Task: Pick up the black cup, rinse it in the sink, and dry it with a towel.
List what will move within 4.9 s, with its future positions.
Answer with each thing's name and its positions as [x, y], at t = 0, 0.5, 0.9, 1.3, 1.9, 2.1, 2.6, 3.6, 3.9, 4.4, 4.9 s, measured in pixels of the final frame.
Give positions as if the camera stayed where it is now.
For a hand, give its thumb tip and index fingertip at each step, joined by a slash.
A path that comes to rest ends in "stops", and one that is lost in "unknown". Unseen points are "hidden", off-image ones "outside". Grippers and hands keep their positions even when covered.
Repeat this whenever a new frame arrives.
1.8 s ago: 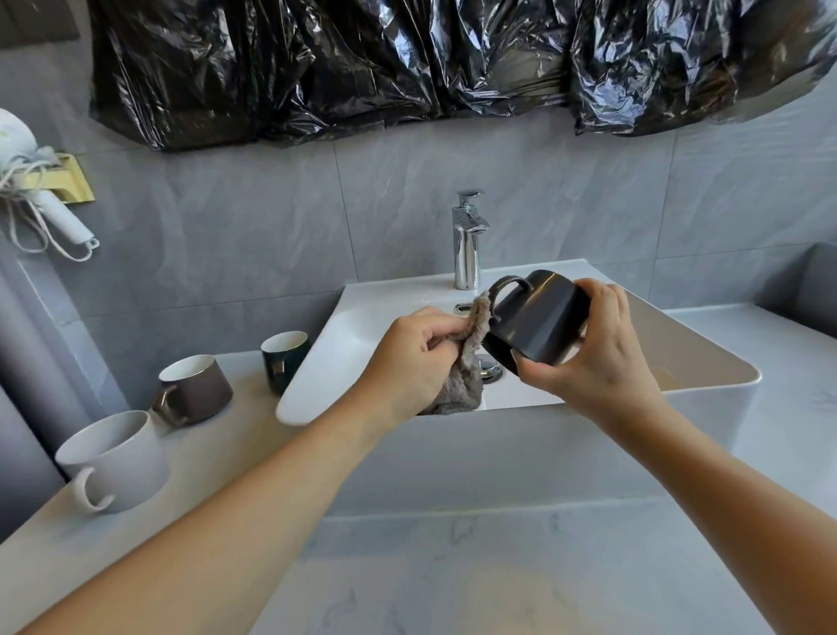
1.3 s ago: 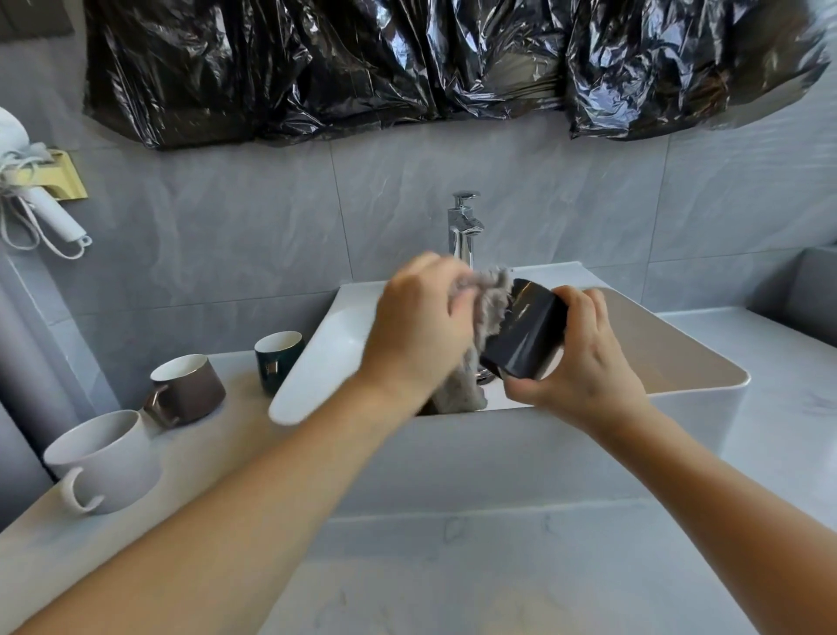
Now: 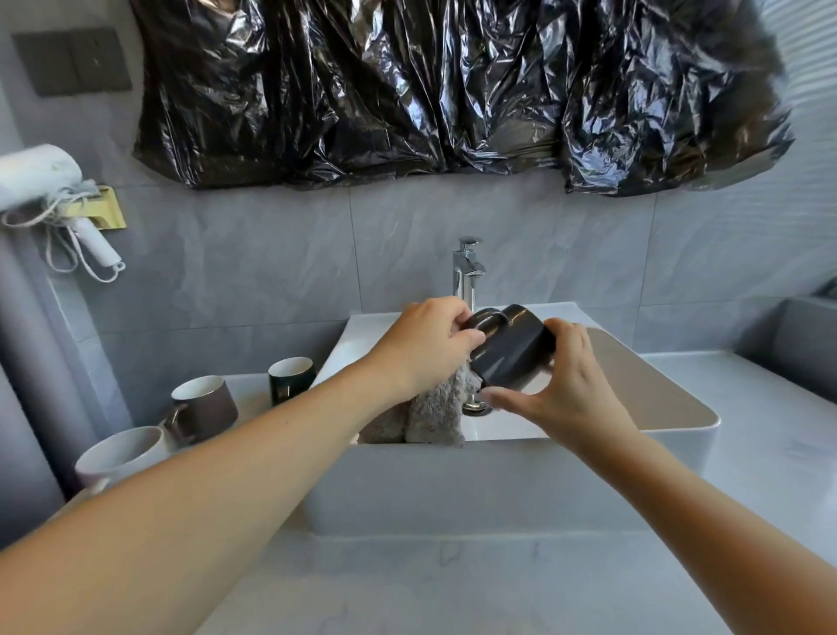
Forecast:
black cup: [511, 347] [482, 368] [489, 341] [490, 361] [538, 358] [547, 357] [554, 353] [562, 333] [573, 334] [577, 362] [589, 359]
gray towel: [424, 410] [393, 403] [405, 397] [419, 401] [497, 388] [512, 389] [507, 377] [530, 409] [539, 401] [537, 400] [549, 400]
left hand: [477, 330]/[469, 338] [473, 321]/[471, 320] [468, 323]/[464, 315] [484, 332]/[477, 331] [490, 285]/[487, 298] [495, 307]/[495, 312] [493, 299]/[492, 292] [551, 369]/[551, 375] [540, 359]/[557, 353] [541, 345]/[560, 336] [561, 350]/[569, 345]
right hand: [485, 391]/[531, 334] [497, 335]/[498, 342] [517, 337]/[518, 343] [503, 358]/[500, 354] [564, 348]/[566, 356] [568, 348]/[568, 357] [583, 340]/[574, 345] [590, 351]/[596, 354] [591, 344]/[591, 352] [584, 344]/[577, 347] [587, 343]/[598, 356]

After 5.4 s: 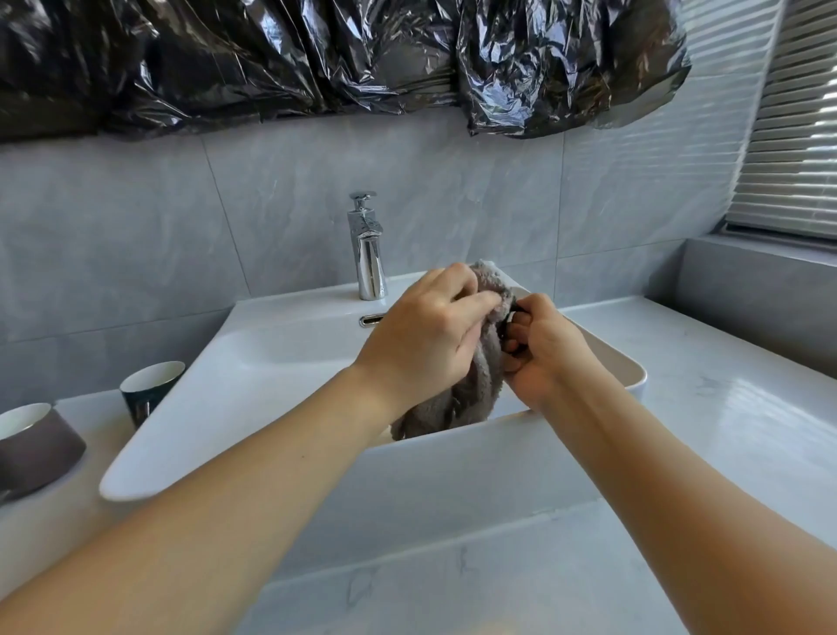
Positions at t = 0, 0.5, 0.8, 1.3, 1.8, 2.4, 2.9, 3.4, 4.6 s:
black cup: [510, 325] [479, 307] [492, 306] [499, 304] [494, 298] [445, 308] [454, 323] [417, 349] [408, 307]
gray towel: [468, 377] [451, 386] [464, 376] [458, 367] [451, 370] [417, 379] [396, 373] [348, 390] [351, 376]
left hand: [471, 313]/[487, 301] [452, 350]/[469, 341] [451, 338]/[466, 325] [445, 313]/[451, 299] [425, 300]/[434, 294] [381, 307]/[407, 304] [375, 292]/[388, 288] [391, 294]/[412, 285] [350, 281]/[364, 254]
right hand: [513, 310]/[529, 323] [514, 316]/[535, 327] [521, 320]/[543, 329] [521, 314]/[543, 327] [531, 314]/[551, 329] [490, 289]/[491, 314] [484, 298]/[490, 319] [425, 387]/[433, 395] [414, 348]/[440, 358]

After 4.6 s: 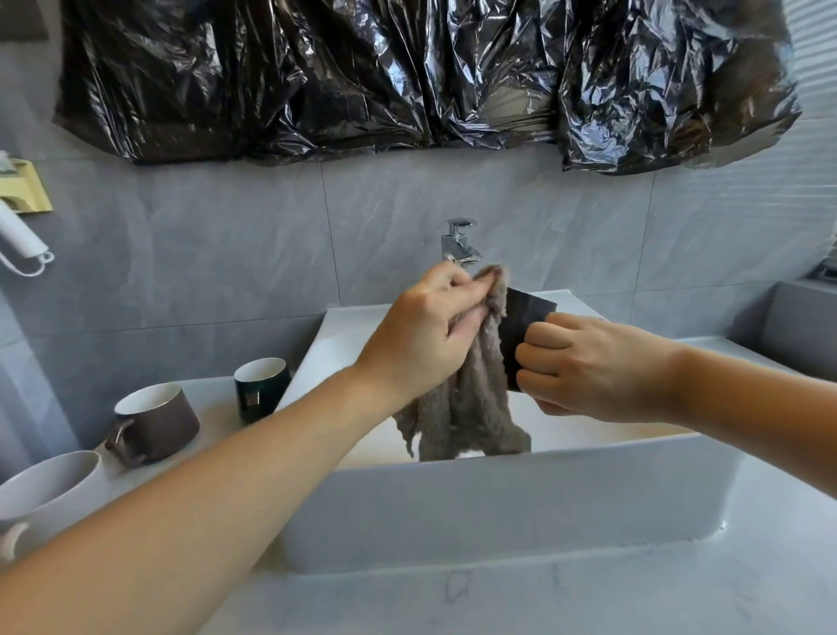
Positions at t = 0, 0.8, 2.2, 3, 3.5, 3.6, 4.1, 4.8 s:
black cup: [524, 331] [496, 332] [473, 368] [487, 366] [495, 344] [487, 349] [483, 353] [408, 283]
gray towel: [468, 389] [443, 396] [400, 372] [422, 378] [425, 378] [424, 379] [419, 381] [292, 474]
left hand: [476, 304]/[488, 280] [442, 308]/[458, 312] [440, 289]/[456, 291] [496, 299]/[509, 307] [465, 291]/[490, 298] [443, 292]/[462, 304] [435, 301]/[451, 315] [266, 295]/[289, 294]
right hand: [528, 370]/[552, 381] [518, 372]/[540, 384] [505, 391]/[529, 407] [507, 385]/[537, 395] [506, 381]/[529, 385] [507, 380]/[532, 387] [504, 379]/[533, 393] [472, 232]/[491, 260]

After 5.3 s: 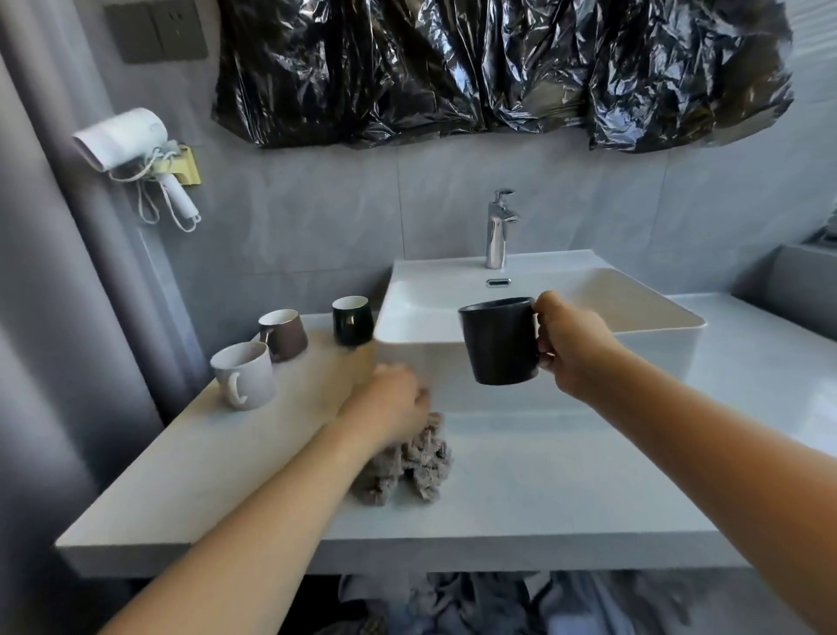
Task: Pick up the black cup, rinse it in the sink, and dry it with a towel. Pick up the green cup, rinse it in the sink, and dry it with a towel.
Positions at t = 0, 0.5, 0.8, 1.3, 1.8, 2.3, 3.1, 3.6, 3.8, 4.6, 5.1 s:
black cup: [500, 340] [717, 375] outside outside outside outside hidden hidden hidden hidden hidden
gray towel: [404, 462] [393, 442] stops
green cup with white interior: [352, 321] [352, 321] [352, 321] [352, 321] [352, 321] [352, 321] [352, 321] [348, 305] [349, 308] [443, 238] [474, 286]
left hand: [421, 387]/[427, 396] [642, 333]/[652, 361] [798, 352]/outside outside outside [768, 252]/[754, 241] [300, 260]/[298, 254] [341, 315]/[344, 297] [343, 315]/[345, 300] [437, 242]/[449, 227] [502, 279]/[482, 284]
right hand: [535, 312]/[541, 318] [732, 355]/[737, 365] outside outside outside outside [365, 287]/[360, 272] [366, 280]/[366, 301] [362, 290]/[359, 306] [465, 233]/[454, 220] [497, 306]/[466, 289]

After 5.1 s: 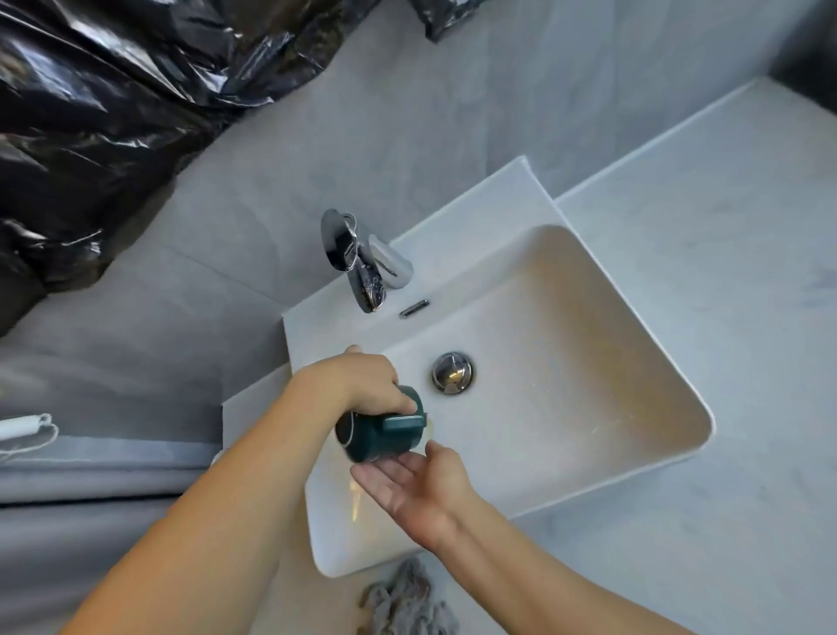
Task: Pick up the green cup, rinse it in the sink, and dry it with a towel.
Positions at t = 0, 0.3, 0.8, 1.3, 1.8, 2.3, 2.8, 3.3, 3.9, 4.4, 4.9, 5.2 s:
green cup with white interior: [382, 426] [379, 422] [416, 390] [423, 355] [410, 344] [423, 338] [422, 339] [430, 337] [432, 347] [436, 338] [449, 334] [438, 350]
left hand: [411, 401]/[390, 404] [405, 392]/[384, 389] [413, 407]/[393, 358] [339, 279]/[305, 222] [336, 255]/[335, 224] [339, 342]/[352, 310] [422, 374]/[434, 359] [406, 385]/[434, 365] [415, 373]/[438, 355] [413, 387]/[437, 374] [440, 372]/[450, 350] [426, 379]/[447, 356]
right hand: [422, 441]/[374, 451] [421, 427]/[378, 441] [432, 377]/[419, 380] [431, 346]/[431, 329] [422, 333]/[408, 318] [435, 325]/[424, 309] [424, 325]/[413, 303] [431, 321]/[426, 302] [423, 330]/[417, 312] [420, 304]/[437, 291] [441, 320]/[454, 316] [419, 332]/[438, 329]

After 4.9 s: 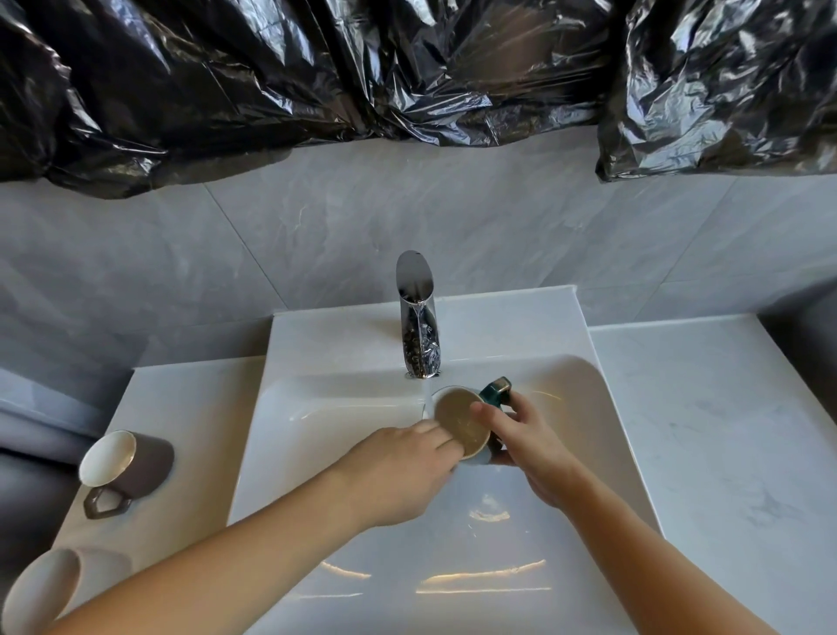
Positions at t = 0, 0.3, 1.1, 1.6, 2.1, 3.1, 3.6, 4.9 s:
green cup with white interior: [466, 423] [451, 436] [474, 454] [441, 431] [468, 441] [462, 439] [461, 435] [479, 443]
left hand: [449, 462]/[464, 442] [423, 459]/[449, 441] [419, 469]/[439, 472] [405, 460]/[407, 463] [401, 467]/[432, 453] [446, 470]/[440, 421] [435, 432]/[426, 461] [440, 419]/[446, 433]
right hand: [467, 408]/[473, 405] [448, 413]/[451, 411] [453, 414]/[460, 429] [441, 423]/[438, 423] [459, 417]/[454, 429] [441, 432]/[471, 411] [425, 435]/[461, 373] [493, 492]/[474, 398]

